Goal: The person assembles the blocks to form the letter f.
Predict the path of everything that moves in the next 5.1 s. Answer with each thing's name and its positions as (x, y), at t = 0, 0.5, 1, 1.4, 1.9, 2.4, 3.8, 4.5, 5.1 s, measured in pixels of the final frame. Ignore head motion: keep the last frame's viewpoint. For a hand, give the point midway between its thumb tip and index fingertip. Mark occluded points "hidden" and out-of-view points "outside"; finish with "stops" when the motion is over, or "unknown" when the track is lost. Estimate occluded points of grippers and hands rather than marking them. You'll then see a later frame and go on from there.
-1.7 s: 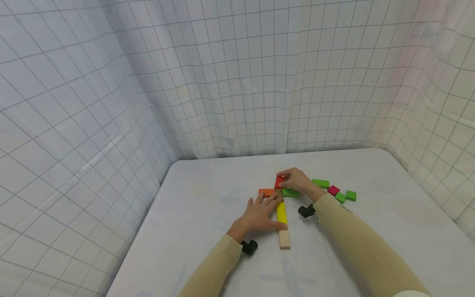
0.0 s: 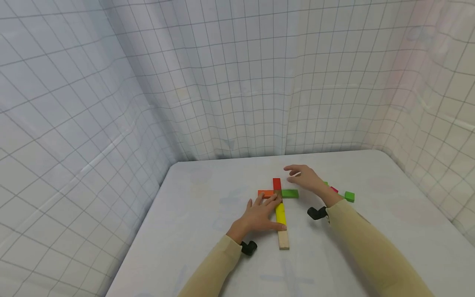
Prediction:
green rectangular block: (325, 183) (325, 183) (325, 183) (325, 183) (318, 183) (317, 184) (303, 177) (292, 172) (287, 170)
right hand: (278, 174) (296, 174) (305, 178) (307, 182) (307, 183) (306, 181) (294, 173) (284, 169) (279, 167)

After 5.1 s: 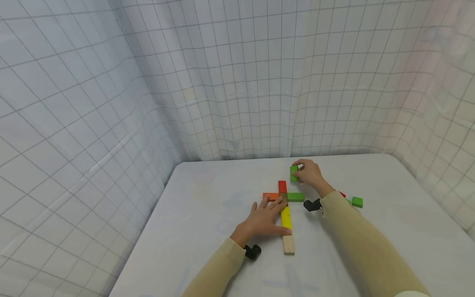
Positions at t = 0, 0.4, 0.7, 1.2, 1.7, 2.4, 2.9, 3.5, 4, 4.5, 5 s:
green rectangular block: (294, 173) (291, 172) (290, 173) (285, 174) stops
right hand: (285, 170) (283, 169) (283, 170) (280, 173) (280, 173) (279, 172) (281, 170) (289, 165) (300, 170) (315, 179) (325, 188)

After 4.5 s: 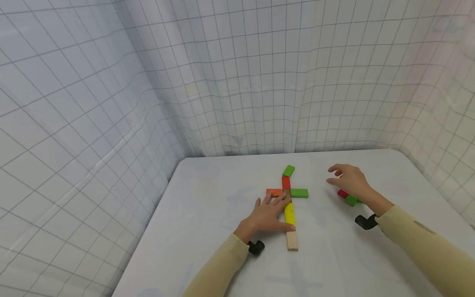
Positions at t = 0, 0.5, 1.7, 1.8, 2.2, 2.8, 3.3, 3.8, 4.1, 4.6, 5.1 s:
magenta square block: (342, 194) (342, 194) (342, 193) (342, 192) (341, 191) (338, 182) (326, 176) (318, 171) (312, 168) (305, 167) (300, 167)
right hand: (319, 176) (330, 184) (333, 193) (333, 194) (332, 191) (328, 184) (318, 177) (310, 171) (304, 169) (297, 168) (293, 166)

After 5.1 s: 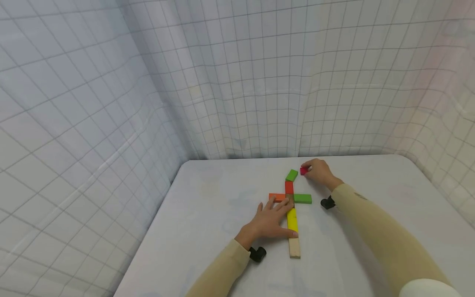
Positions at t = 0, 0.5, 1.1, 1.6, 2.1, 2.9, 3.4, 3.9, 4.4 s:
right hand: (296, 170) (293, 170) (293, 170) (294, 169) (302, 168) (321, 175) (336, 186) (342, 202) (344, 207)

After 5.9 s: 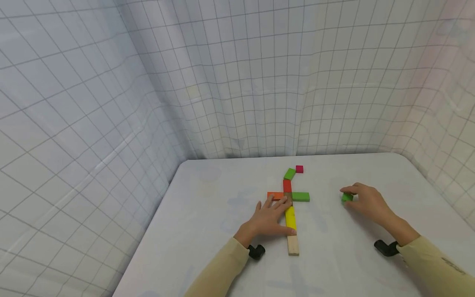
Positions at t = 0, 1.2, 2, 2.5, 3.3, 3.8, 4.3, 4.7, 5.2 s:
green square block: (347, 197) (328, 179) (317, 173) (311, 170) stops
right hand: (335, 197) (317, 179) (306, 172) (302, 169) (299, 170) (299, 170) (300, 169) (305, 166) (315, 169)

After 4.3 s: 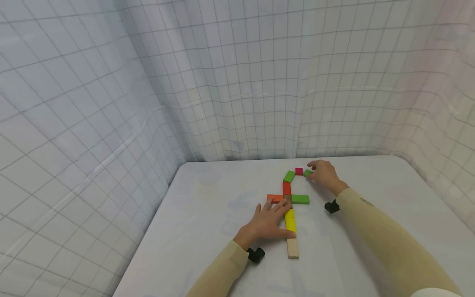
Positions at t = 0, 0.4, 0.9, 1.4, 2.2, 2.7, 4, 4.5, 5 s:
green square block: hidden hidden hidden (366, 206) (366, 206) (366, 206) (367, 206) (364, 206) (356, 203)
right hand: (299, 171) (304, 168) (315, 172) (328, 182) (346, 199) (352, 205) (357, 208) (356, 208) (346, 203)

